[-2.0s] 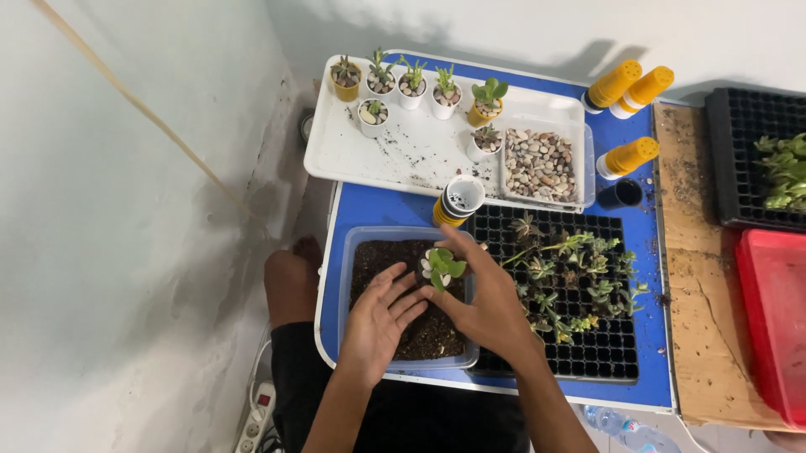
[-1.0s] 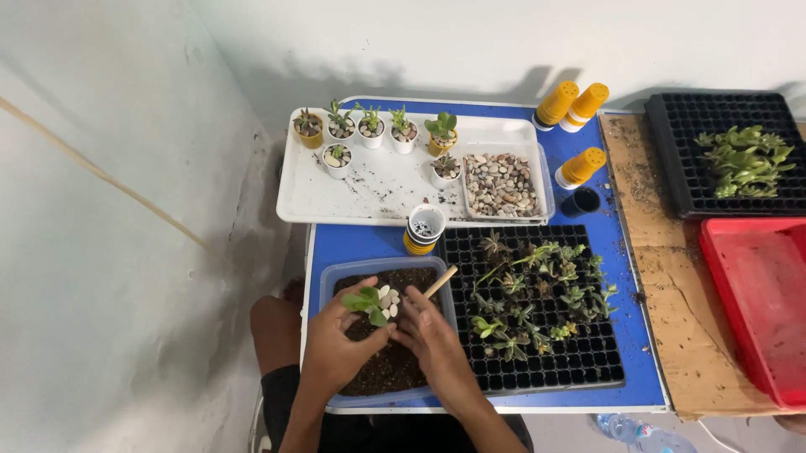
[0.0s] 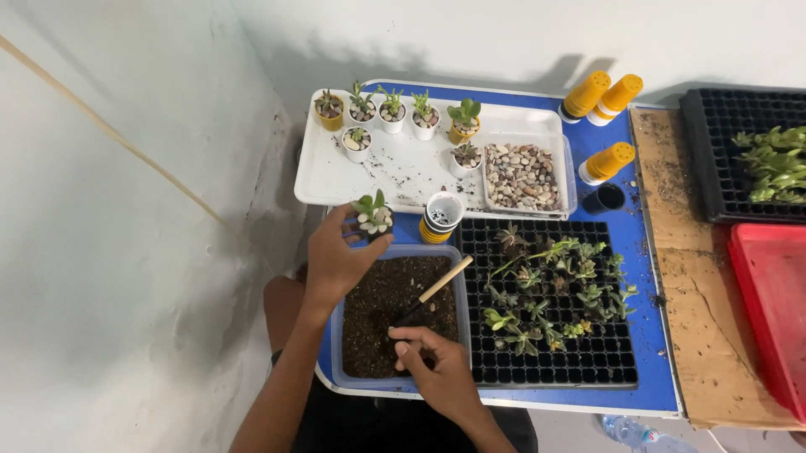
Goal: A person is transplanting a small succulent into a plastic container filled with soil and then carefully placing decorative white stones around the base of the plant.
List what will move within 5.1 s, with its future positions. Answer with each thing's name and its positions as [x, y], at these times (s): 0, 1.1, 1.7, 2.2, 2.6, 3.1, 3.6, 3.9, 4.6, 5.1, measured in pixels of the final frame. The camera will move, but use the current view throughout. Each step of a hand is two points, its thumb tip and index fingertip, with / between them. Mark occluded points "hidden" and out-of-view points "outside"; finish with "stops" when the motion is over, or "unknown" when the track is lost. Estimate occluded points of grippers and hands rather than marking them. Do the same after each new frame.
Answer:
small black pot with succulent and white stones: [373, 220] [424, 153] stops
left hand: [391, 236]/[369, 210] [431, 167]/[418, 137] [429, 167]/[424, 134] [428, 168]/[422, 137] [429, 169]/[423, 136] [439, 171]/[423, 134] [431, 175]/[416, 139] [433, 170]/[418, 144] [433, 177]/[418, 144] [440, 166]/[420, 135]

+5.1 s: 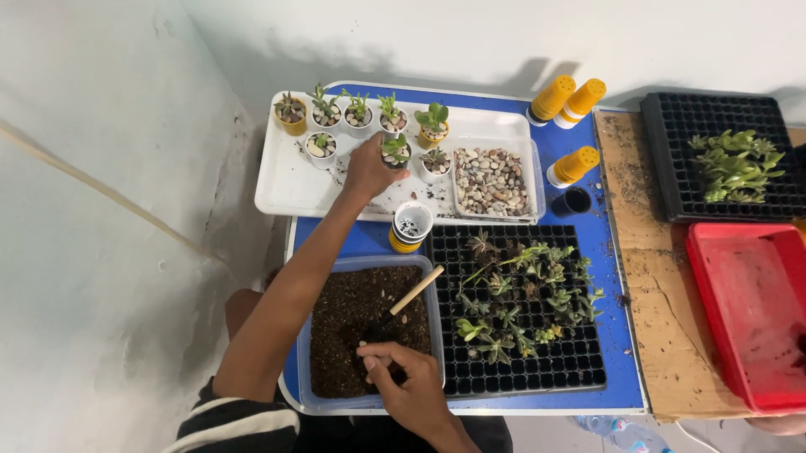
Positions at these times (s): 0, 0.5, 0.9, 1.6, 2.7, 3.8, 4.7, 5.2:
left hand: [411, 172]/[389, 139] [409, 169]/[384, 129] [413, 169]/[382, 127] [433, 182]/[378, 117] [359, 298]/[344, 266] [360, 304]/[340, 269] stops
right hand: [367, 359]/[358, 350] [366, 358]/[357, 350] [367, 359]/[358, 350] [369, 357]/[359, 349] [477, 143]/[482, 124] [429, 126]/[447, 110] [433, 178]/[448, 138] [428, 171]/[445, 140]

